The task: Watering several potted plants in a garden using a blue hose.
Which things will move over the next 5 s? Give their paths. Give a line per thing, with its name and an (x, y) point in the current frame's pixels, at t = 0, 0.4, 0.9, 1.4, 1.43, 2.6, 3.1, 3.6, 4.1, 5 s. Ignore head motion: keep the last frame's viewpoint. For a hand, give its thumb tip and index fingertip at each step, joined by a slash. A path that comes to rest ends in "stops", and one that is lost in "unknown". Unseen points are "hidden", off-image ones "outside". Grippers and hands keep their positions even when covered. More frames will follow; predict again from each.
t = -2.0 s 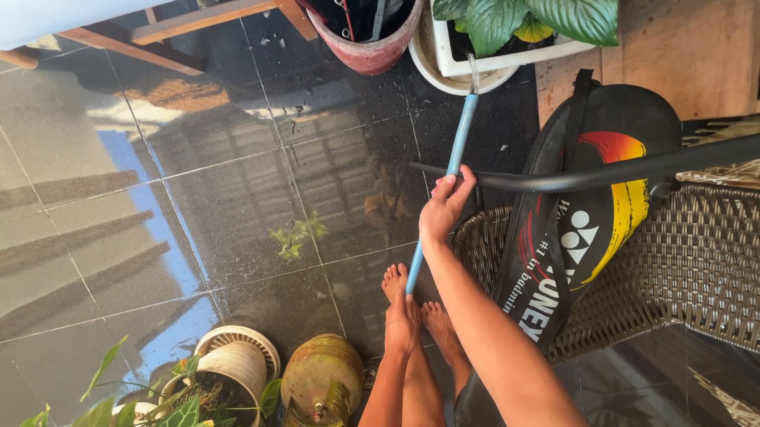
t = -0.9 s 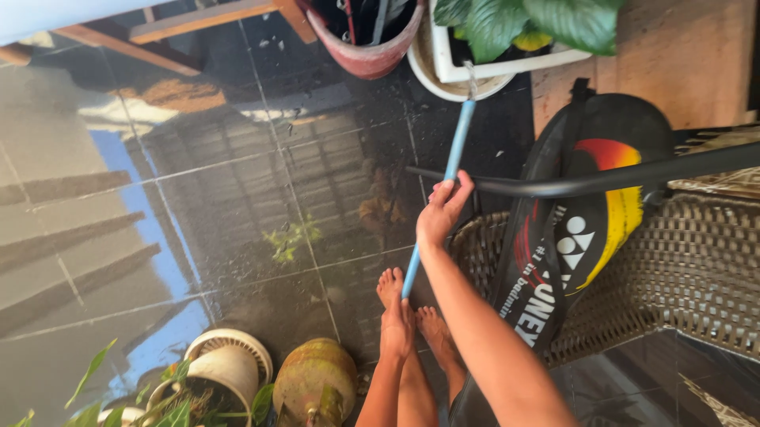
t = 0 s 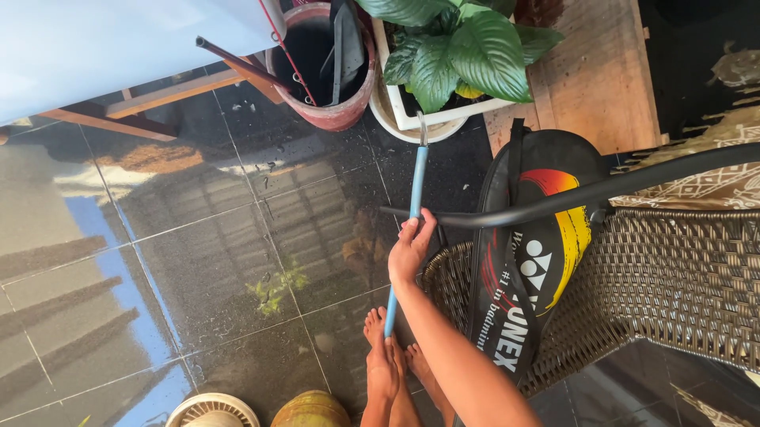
blue garden hose: (413, 223) (413, 224) (414, 226) (416, 225) (416, 225) outside outside outside outside outside
left hand: (388, 340)/(379, 313) (389, 337)/(379, 313) (388, 336)/(377, 309) (391, 338)/(376, 311) (391, 338)/(376, 311) outside outside outside outside outside
right hand: (413, 219)/(419, 209) (413, 218)/(418, 208) (414, 218)/(418, 208) (416, 219)/(421, 210) (416, 219)/(421, 210) outside outside outside outside outside

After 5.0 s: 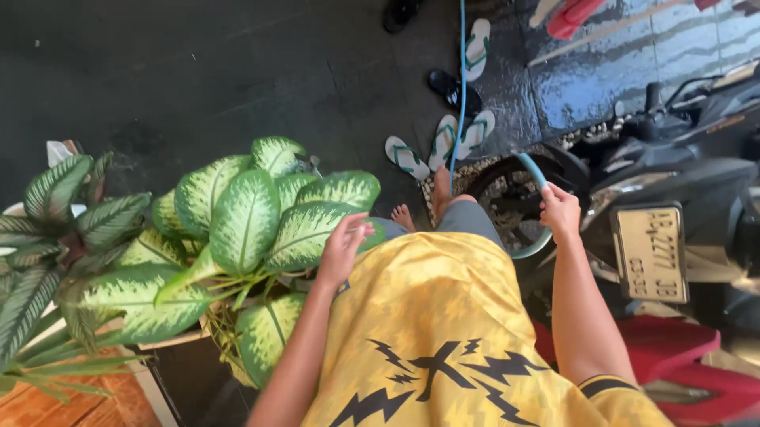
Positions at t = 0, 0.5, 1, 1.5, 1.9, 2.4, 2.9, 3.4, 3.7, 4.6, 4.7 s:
blue garden hose: (540, 237) (528, 169) (543, 172) (408, 61) outside outside outside outside outside outside outside
left hand: (363, 228)/(366, 217) (356, 164)/(360, 155) (416, 49)/(422, 44) (368, 41)/(375, 42) (272, 56)/(277, 56) (192, 5)/(202, 5) outside outside outside outside outside
right hand: (545, 187)/(545, 181) (514, 129)/(514, 129) (525, 128)/(526, 130) (421, 59)/(423, 56) outside outside outside outside outside outside outside

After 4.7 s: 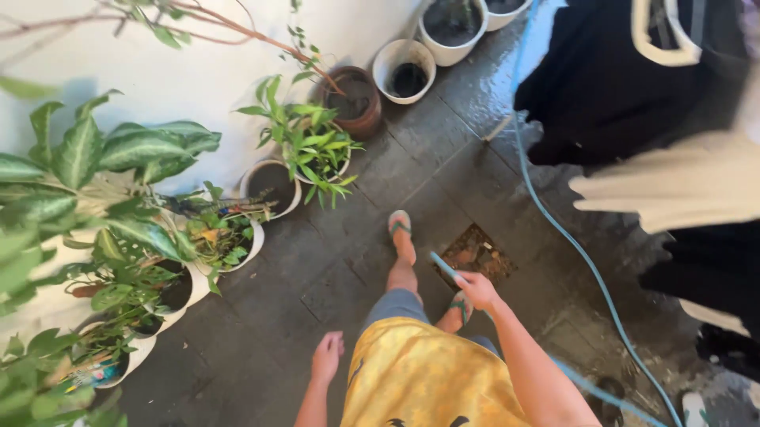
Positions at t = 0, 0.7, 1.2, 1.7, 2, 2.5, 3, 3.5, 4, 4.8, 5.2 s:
blue garden hose: (454, 274) (377, 153) (452, 178) (472, 229) (430, 351) (464, 417) (472, 401) (535, 357) (579, 379) (537, 407) (522, 368)
left hand: (337, 332)/(342, 329) (355, 231)/(358, 224) (373, 330)/(378, 328) (440, 404)/(439, 395) (460, 349)/(424, 329) (336, 392)/(358, 387) outside outside outside outside outside
right hand: (455, 278)/(453, 273) (347, 165)/(348, 161) (426, 128)/(420, 141) (438, 180)/(447, 201) (388, 332)/(402, 345) (388, 423)/(415, 415) (414, 358)/(435, 368) (477, 317)/(492, 319) (533, 334)/(542, 336) (478, 378)/(494, 387) (465, 337)/(477, 345)

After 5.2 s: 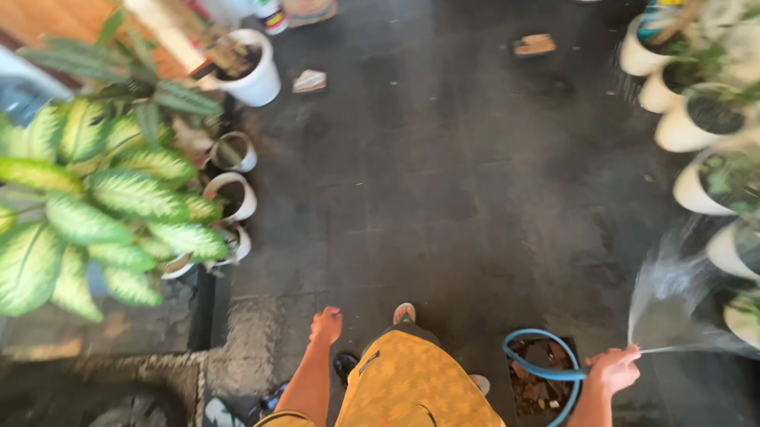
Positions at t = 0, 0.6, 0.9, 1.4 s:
blue garden hose: (558, 374) (545, 374) (547, 374) (581, 424)
left hand: (341, 314)/(337, 308) (341, 328)/(338, 323) (356, 397)/(353, 392) outside
right hand: (646, 353)/(620, 355) (566, 313)/(578, 332) (533, 306)/(546, 325) (586, 383)/(597, 402)

